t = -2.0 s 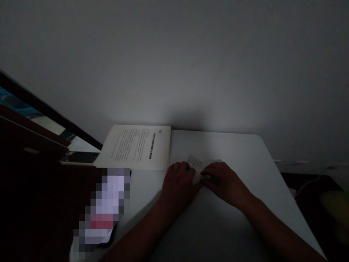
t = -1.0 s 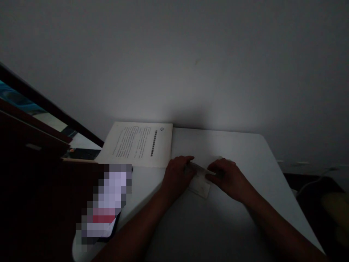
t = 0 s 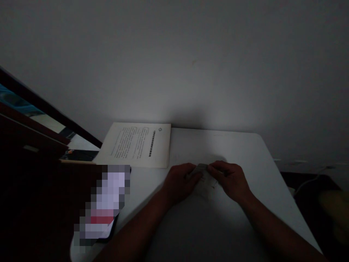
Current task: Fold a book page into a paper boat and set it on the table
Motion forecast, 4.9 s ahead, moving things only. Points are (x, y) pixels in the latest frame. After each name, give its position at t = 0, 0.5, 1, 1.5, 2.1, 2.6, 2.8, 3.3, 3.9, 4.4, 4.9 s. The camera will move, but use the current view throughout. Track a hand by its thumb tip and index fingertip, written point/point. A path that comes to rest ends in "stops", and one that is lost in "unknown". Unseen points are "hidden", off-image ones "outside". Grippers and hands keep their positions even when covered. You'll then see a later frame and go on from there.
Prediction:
folded printed book page: (204, 180) (201, 184) (200, 186) (204, 186) (204, 179) (205, 188) (205, 186) (200, 178) (196, 175) (200, 181) (205, 187)
left hand: (201, 175)/(201, 174) (198, 173)/(197, 174) (196, 168)/(196, 171) (199, 172)/(195, 178) (199, 173)/(194, 179) (203, 178)/(205, 178) (201, 178)/(204, 176) (195, 169)/(197, 168) (193, 165)/(193, 164) (195, 165)/(192, 173) (203, 178)/(201, 179)
right hand: (208, 168)/(206, 172) (204, 177)/(203, 183) (207, 173)/(206, 177) (209, 170)/(207, 174) (211, 168)/(210, 169) (207, 172)/(211, 179) (207, 170)/(207, 175) (212, 168)/(205, 159) (209, 171)/(206, 167) (205, 172)/(204, 173) (207, 171)/(206, 177)

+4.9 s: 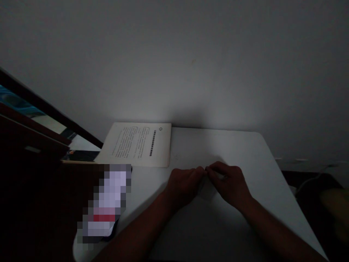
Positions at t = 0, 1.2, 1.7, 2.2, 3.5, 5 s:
folded printed book page: (205, 186) (203, 180) (203, 175) (207, 176) (204, 177) (205, 174)
left hand: (203, 177)/(202, 178) (201, 171)/(201, 173) (206, 179)/(201, 180) (211, 189)/(205, 195) (221, 213)/(209, 204) (217, 188)/(216, 197)
right hand: (207, 169)/(206, 176) (208, 168)/(207, 165) (214, 163)/(213, 167) (214, 160)/(213, 166) (209, 157)/(209, 164) (217, 156)/(216, 161)

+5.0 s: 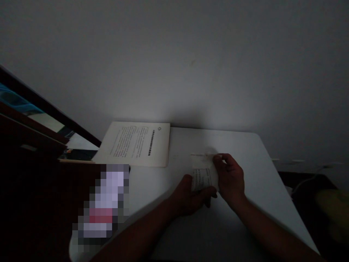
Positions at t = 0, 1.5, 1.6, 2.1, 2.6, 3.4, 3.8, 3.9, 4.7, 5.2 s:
folded printed book page: (203, 174) (197, 171) (197, 171) (198, 160) (201, 166) (197, 169) (197, 171) (197, 172) (197, 175) (196, 176)
left hand: (215, 188)/(214, 197) (196, 186)/(196, 186) (195, 185)/(195, 185) (194, 166)/(185, 148) (204, 182)/(202, 169) (189, 170)/(193, 163) (188, 166)/(187, 164) (188, 165)/(186, 166) (188, 166)/(184, 168) (188, 166)/(184, 168)
right hand: (216, 156)/(215, 161) (213, 160)/(213, 155) (211, 162)/(211, 155) (212, 160)/(212, 152) (208, 165)/(203, 162) (205, 171)/(203, 171) (205, 166)/(205, 171) (204, 166)/(205, 171) stops

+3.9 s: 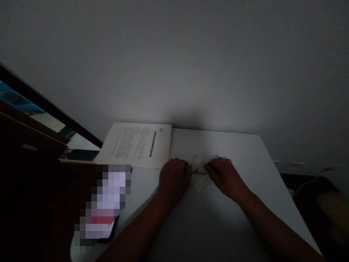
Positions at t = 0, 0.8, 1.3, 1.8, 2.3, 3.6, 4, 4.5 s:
folded printed book page: (198, 173) (198, 177) (197, 177) (199, 178) (199, 179) (197, 180) (198, 181) (200, 182)
left hand: (189, 166)/(187, 167) (189, 167)/(185, 170) (189, 167)/(185, 170) (188, 170)/(191, 162) (190, 172)/(195, 162) (191, 167)/(186, 166) (194, 170)/(190, 166) (197, 174)/(196, 166)
right hand: (206, 167)/(206, 172) (203, 166)/(206, 171) (204, 166)/(207, 171) (203, 165)/(208, 171) (202, 166)/(208, 172) (199, 168)/(196, 163) stops

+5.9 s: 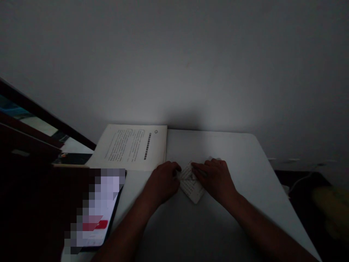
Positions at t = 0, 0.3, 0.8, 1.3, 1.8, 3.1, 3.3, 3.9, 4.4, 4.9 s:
folded printed book page: (191, 182) (194, 182) (197, 184) (199, 187) (198, 187) (201, 177) (201, 176) (201, 175) (199, 168) (201, 170)
left hand: (175, 179)/(181, 171) (189, 175)/(186, 171) (193, 176)/(190, 166) (194, 176)/(192, 166) (193, 171)/(194, 170) (193, 168)/(194, 171) (192, 167)/(195, 172) (193, 168)/(194, 172) (190, 165)/(192, 169) (197, 173)/(196, 172)
right hand: (195, 170)/(192, 164) (195, 170)/(195, 160) (197, 170)/(193, 165) (197, 172)/(193, 166) (197, 174)/(195, 163) (200, 178)/(200, 163) (200, 177)/(200, 164) (201, 177)/(201, 163) (200, 172)/(200, 158) (199, 175)/(201, 176)

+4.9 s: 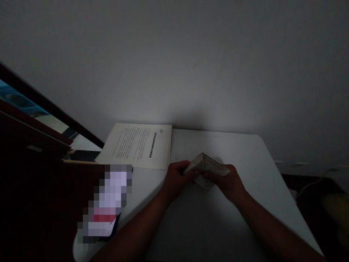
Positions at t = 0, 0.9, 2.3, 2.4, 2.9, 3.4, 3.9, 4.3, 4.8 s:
folded printed book page: (205, 170) (195, 166) (206, 182) (206, 183) (207, 185) (209, 192) (209, 193) (211, 195) (211, 196)
left hand: (201, 172)/(200, 171) (192, 162)/(194, 166) (201, 171)/(196, 183) (201, 171)/(196, 183) (203, 174)/(198, 186) (205, 177)/(199, 189) (206, 180)/(198, 191) (206, 181)/(198, 192) (207, 181)/(199, 194)
right hand: (202, 174)/(204, 175) (208, 172)/(206, 154) (204, 182)/(203, 182) (204, 181)/(203, 182) (206, 181)/(201, 179) (208, 179)/(204, 179) (208, 178)/(208, 180) (209, 177)/(211, 178) (210, 175)/(211, 177)

